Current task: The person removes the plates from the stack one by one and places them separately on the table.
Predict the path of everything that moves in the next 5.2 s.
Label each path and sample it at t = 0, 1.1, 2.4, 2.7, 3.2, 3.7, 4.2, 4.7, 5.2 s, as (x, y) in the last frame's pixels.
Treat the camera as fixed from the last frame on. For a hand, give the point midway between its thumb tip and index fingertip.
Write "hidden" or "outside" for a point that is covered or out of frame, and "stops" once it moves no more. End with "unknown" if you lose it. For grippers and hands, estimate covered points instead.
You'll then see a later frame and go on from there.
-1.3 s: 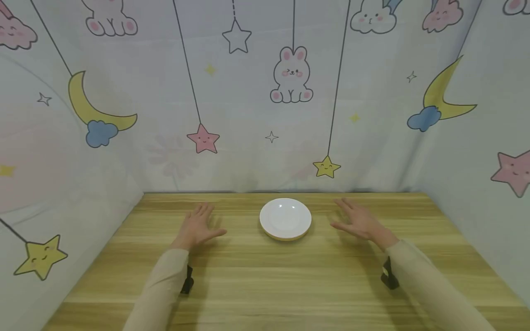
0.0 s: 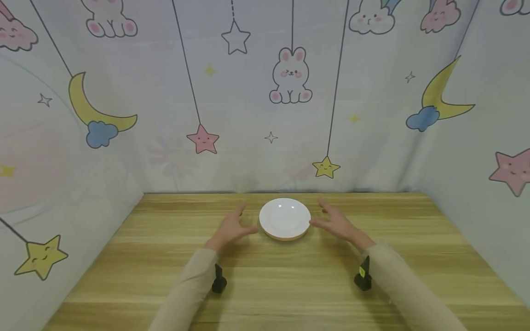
white plate: (285, 218) (285, 218) (291, 218) (296, 217) (302, 217) (307, 214) (319, 211) (334, 211) (343, 215)
left hand: (248, 214) (265, 217) stops
right hand: (309, 209) (296, 214) (304, 213) (310, 211) (315, 209) (323, 208) (334, 207) (349, 209) (357, 214)

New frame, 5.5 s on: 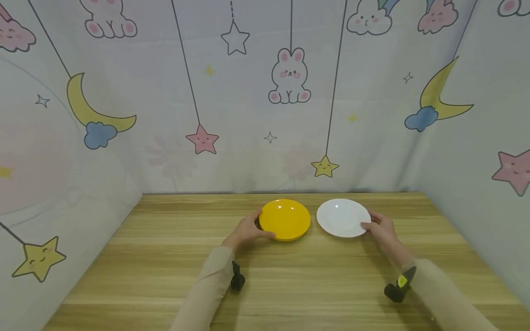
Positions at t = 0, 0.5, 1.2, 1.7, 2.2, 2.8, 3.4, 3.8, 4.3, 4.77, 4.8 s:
right hand: (357, 216) (357, 221) (358, 224) (359, 223) (354, 213) (321, 206) (298, 214) (295, 215) (296, 215) stops

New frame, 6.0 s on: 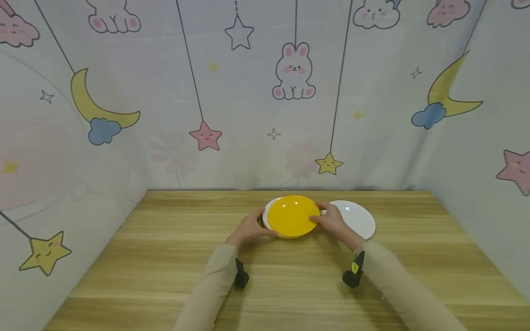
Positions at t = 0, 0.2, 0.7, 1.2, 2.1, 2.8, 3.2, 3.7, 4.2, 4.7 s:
yellow plate: (294, 216) (295, 216) (307, 211) (333, 204) (372, 205) (389, 207) (398, 210) (404, 215) stops
right hand: (307, 209) (308, 209) (322, 205) (348, 202) (387, 207) (403, 213) (412, 216) (420, 223) (418, 225) (418, 228)

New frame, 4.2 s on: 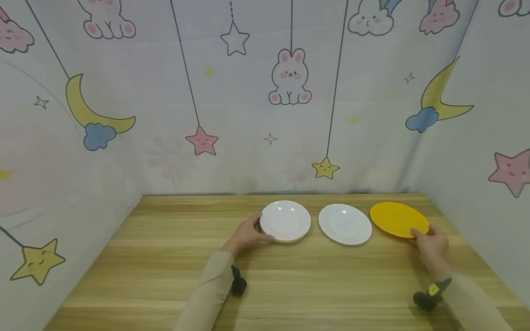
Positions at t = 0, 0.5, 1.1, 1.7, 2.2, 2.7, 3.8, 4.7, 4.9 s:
right hand: (414, 227) (414, 230) (420, 229) (383, 209) (339, 206) (314, 209) (299, 218) stops

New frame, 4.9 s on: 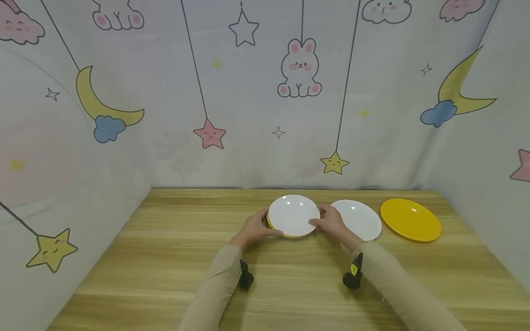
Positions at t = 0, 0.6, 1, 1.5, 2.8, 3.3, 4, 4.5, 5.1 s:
white plate: (295, 215) (297, 214) (306, 216) (326, 216) (364, 246) (371, 257) (374, 271) (374, 277) (374, 279)
right hand: (308, 213) (313, 208) (321, 207) (341, 207) (377, 234) (384, 243) (384, 258) (385, 262) (382, 263)

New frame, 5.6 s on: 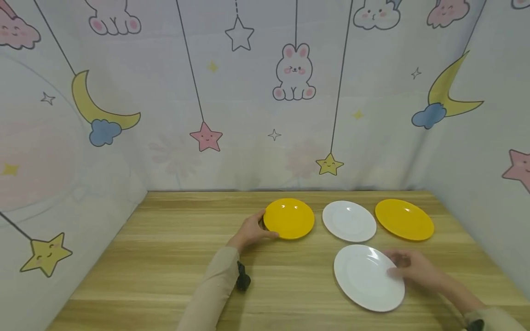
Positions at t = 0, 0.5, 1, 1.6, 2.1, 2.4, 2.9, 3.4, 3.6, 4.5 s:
right hand: (377, 260) (366, 243) (335, 223) (310, 216) (305, 214) stops

